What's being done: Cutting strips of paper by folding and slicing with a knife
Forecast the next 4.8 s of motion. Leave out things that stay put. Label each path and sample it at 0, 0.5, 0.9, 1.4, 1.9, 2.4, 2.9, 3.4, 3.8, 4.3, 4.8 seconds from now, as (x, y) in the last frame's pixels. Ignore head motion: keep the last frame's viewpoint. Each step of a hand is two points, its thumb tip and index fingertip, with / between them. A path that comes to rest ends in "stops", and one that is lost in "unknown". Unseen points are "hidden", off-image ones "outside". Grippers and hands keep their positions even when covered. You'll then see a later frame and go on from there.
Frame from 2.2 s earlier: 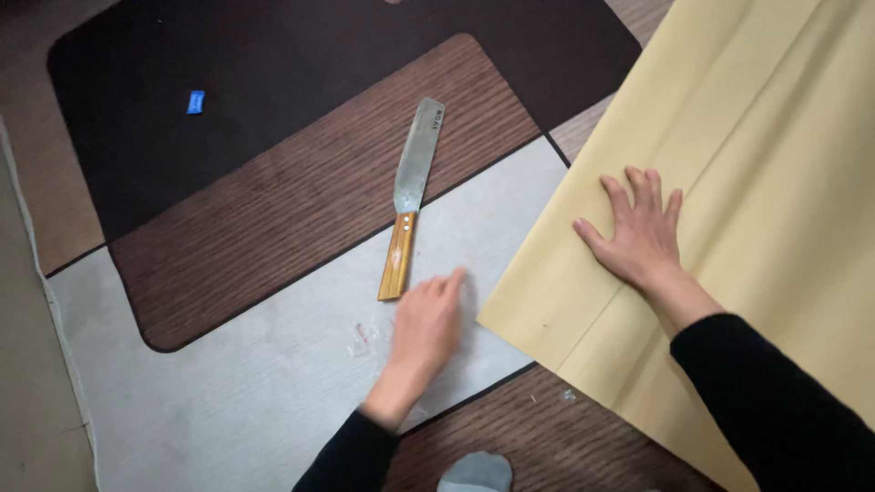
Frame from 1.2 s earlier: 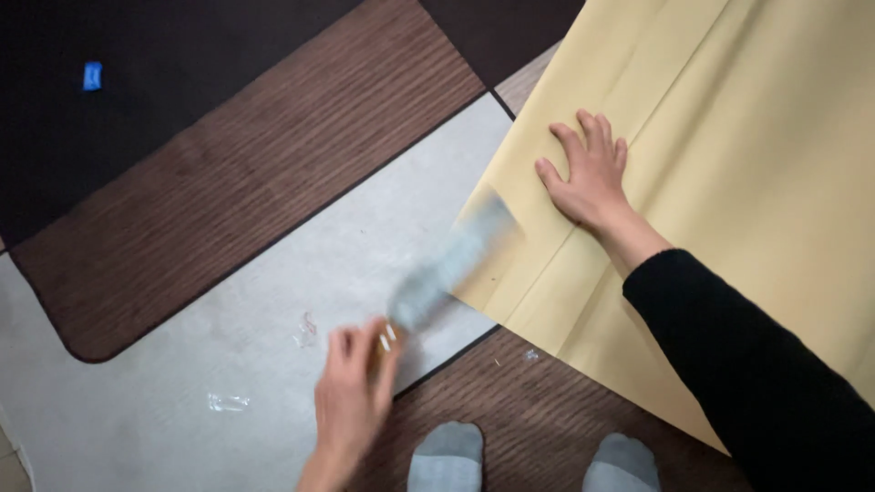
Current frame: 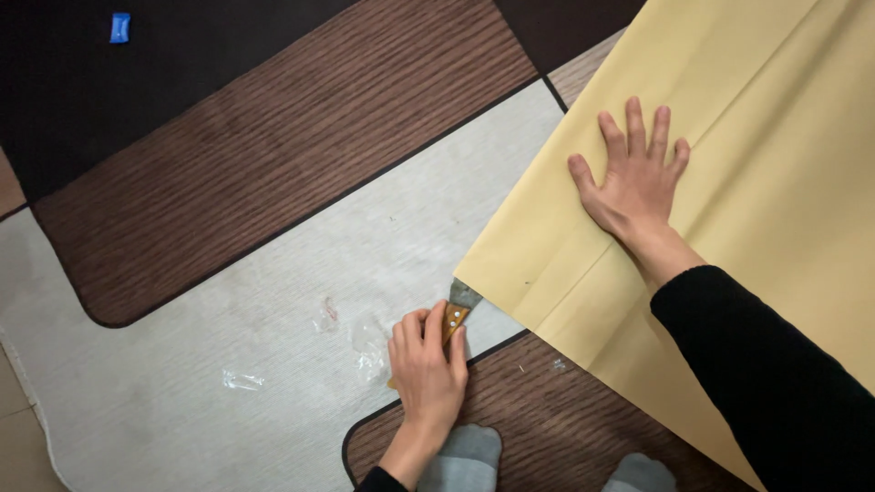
knife with wooden handle: (465, 295) (458, 298) (445, 310) (434, 312) (453, 289) (451, 270) (456, 247) (492, 173) (492, 172) (494, 169) (526, 151)
left hand: (459, 328)/(443, 303) (449, 339)/(432, 312) (430, 353)/(416, 324) (418, 353)/(405, 326) (439, 325)/(425, 296) (434, 310)/(422, 278) (437, 286)/(427, 252) (474, 210)/(464, 177) (529, 240)/(535, 229) (482, 205)/(467, 165) (509, 181)/(499, 155)
right hand: (575, 160)/(603, 115) (572, 161)/(604, 117) (571, 160)/(605, 117) (571, 161)/(607, 116) (573, 162)/(607, 118) (570, 165)/(609, 116) (568, 165)/(629, 110) (561, 172)/(630, 119) (619, 84)/(650, 69) (644, 18)/outside (646, 15)/outside

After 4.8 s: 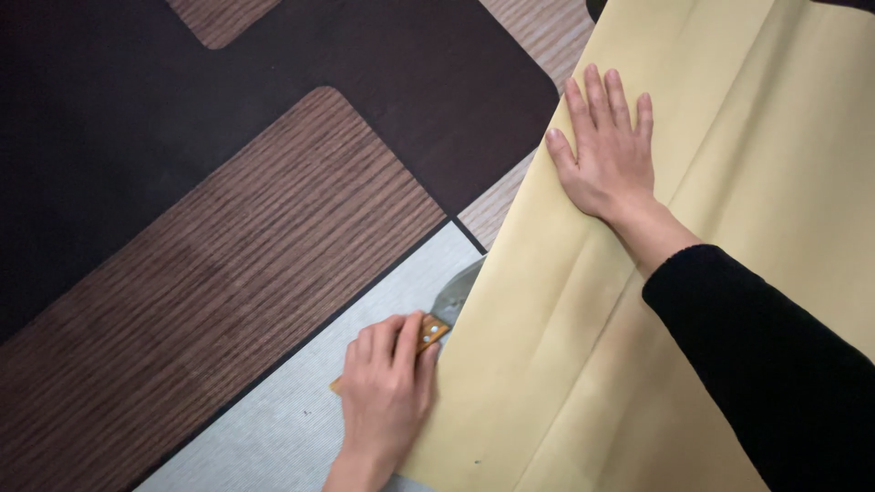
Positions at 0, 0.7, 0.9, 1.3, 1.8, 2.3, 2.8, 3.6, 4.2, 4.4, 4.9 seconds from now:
knife with wooden handle: (447, 306) (452, 286) (459, 262) (488, 188) (527, 97) (559, 20) (501, 15) (304, 279) stops
yellow paper strip: hidden hidden hidden hidden hidden hidden hidden (594, 357) (289, 161) (194, 171) (106, 247)
left hand: (435, 343)/(418, 313) (437, 327)/(419, 297) (443, 301)/(428, 271) (470, 226)/(452, 202) (507, 145)/(490, 114) (536, 73)/(522, 42) (475, 78)/(458, 54) (476, 364)/(441, 333) (245, 231)/(247, 228) (169, 275)/(169, 273) (179, 322)/(165, 313)
right hand: (551, 130)/(569, 80) (557, 126)/(577, 76) (556, 127)/(584, 73) (554, 134)/(590, 76) (545, 141)/(584, 80) (539, 140)/(580, 81) (544, 138)/(584, 81) (541, 305)/(556, 273) (519, 362)/(532, 305) (516, 374)/(527, 309) (507, 378)/(514, 307)

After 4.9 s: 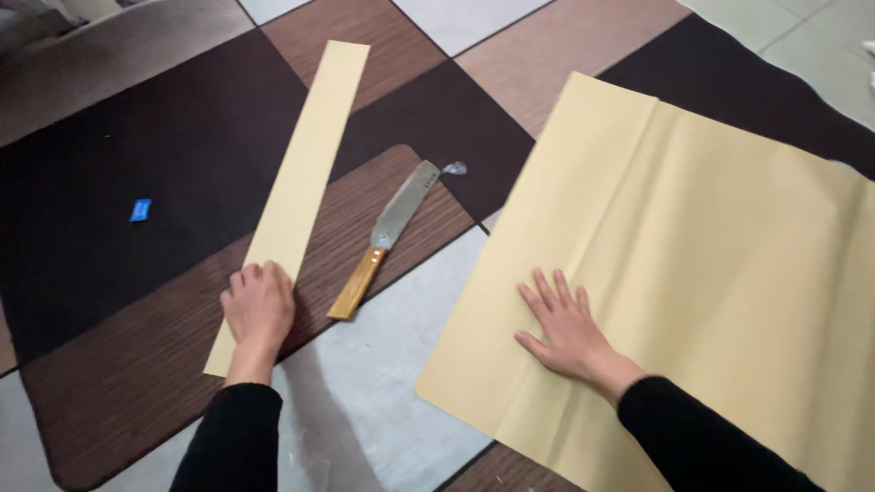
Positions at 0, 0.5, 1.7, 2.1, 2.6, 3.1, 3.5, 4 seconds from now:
large yellow paper sheet: (670, 301) (689, 322) (707, 323) (701, 343) (703, 346) (708, 348) (705, 344) (714, 338)
yellow paper strip: (298, 191) (276, 207) stops
left hand: (285, 280)/(274, 276) (461, 319)/(439, 293) (482, 362)/(501, 328) (490, 398)/(508, 354) (488, 411)/(506, 366) stops
right hand: (515, 334)/(520, 286) (519, 336)/(540, 288) (544, 310)/(560, 323) (550, 317)/(568, 328) (553, 326)/(571, 334) (551, 327)/(570, 334) (552, 327)/(571, 333) (500, 389)/(496, 349)

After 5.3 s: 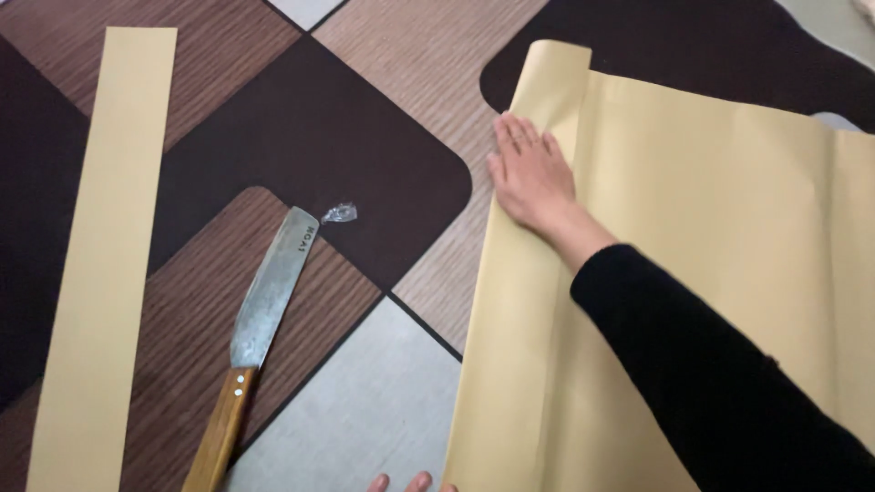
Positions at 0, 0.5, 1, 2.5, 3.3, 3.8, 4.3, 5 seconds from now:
knife with wooden handle: (250, 348) (250, 348) (250, 348) (250, 348) outside outside outside outside
large yellow paper sheet: (684, 287) (666, 281) (661, 308) stops
right hand: (490, 154)/(498, 119) (489, 115)/(513, 71) (479, 233)/(497, 187) (468, 390)/(476, 321) (483, 375)/(475, 328) stops

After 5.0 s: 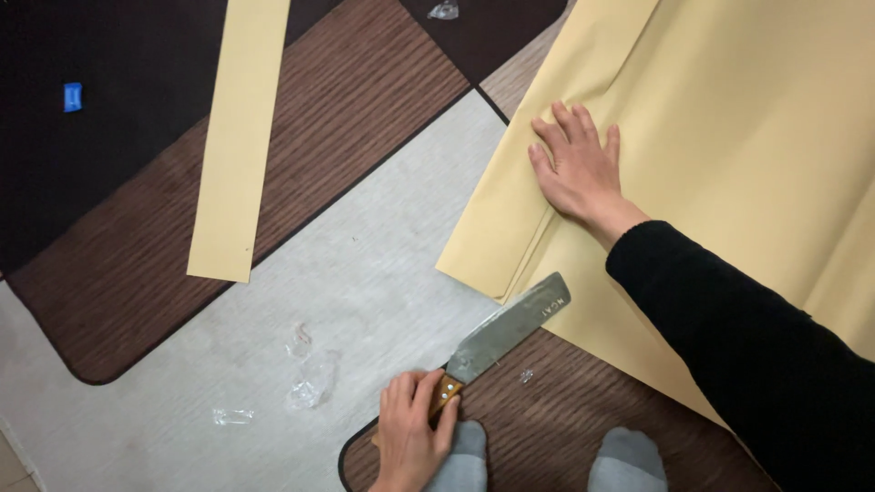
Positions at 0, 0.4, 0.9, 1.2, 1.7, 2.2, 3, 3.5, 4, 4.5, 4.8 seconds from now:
knife with wooden handle: (470, 358) (468, 342) (456, 286) (448, 280) (445, 271) (443, 271) (420, 301) (418, 294) (426, 284) (429, 265) (432, 249)
left hand: (457, 398)/(442, 373) (456, 382)/(442, 357) (455, 316)/(438, 299) (447, 307)/(431, 291) (449, 300)/(429, 283) (441, 304)/(426, 284) (415, 330)/(400, 310) (412, 330)/(396, 309) (420, 318)/(403, 296) (421, 298)/(407, 276) (426, 283)/(413, 259)
right hand: (534, 147)/(533, 127) (535, 147)/(534, 128) (534, 146)/(535, 129) (529, 151)/(536, 126) (527, 152)/(540, 120) (525, 156)/(541, 121) (523, 154)/(542, 116) (521, 158)/(543, 116) (520, 158)/(543, 117) stops

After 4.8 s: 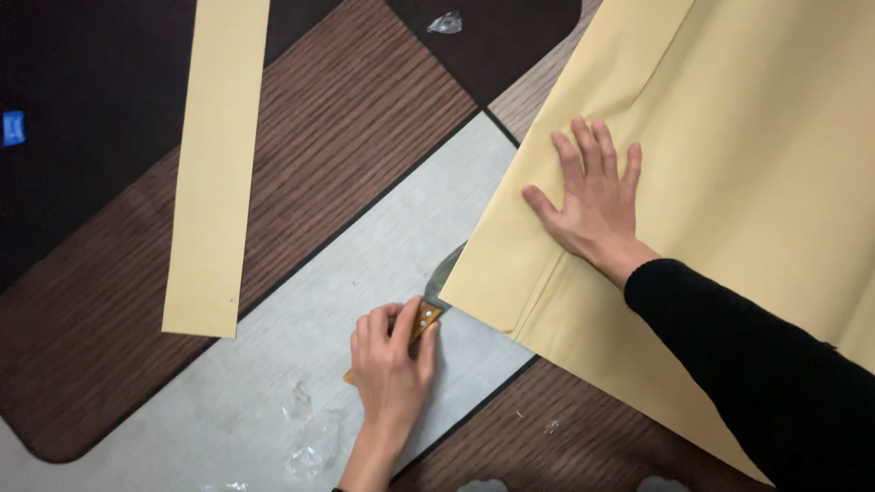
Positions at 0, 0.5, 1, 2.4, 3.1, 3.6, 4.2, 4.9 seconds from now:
knife with wooden handle: (437, 290) (447, 247) (465, 194) (484, 182) (511, 121) (552, 31) outside (390, 122)
left hand: (431, 327)/(416, 301) (435, 282)/(421, 253) (478, 243)/(469, 219) (470, 215)/(457, 183) (496, 152)/(485, 122) (536, 69)/(525, 34) outside (388, 153)/(365, 130)
right hand: (526, 190)/(557, 136) (524, 192)/(579, 124) (533, 187)/(580, 130) (591, 35)/outside (592, 36)/outside (581, 51)/outside (576, 51)/outside (591, 36)/(613, 26)

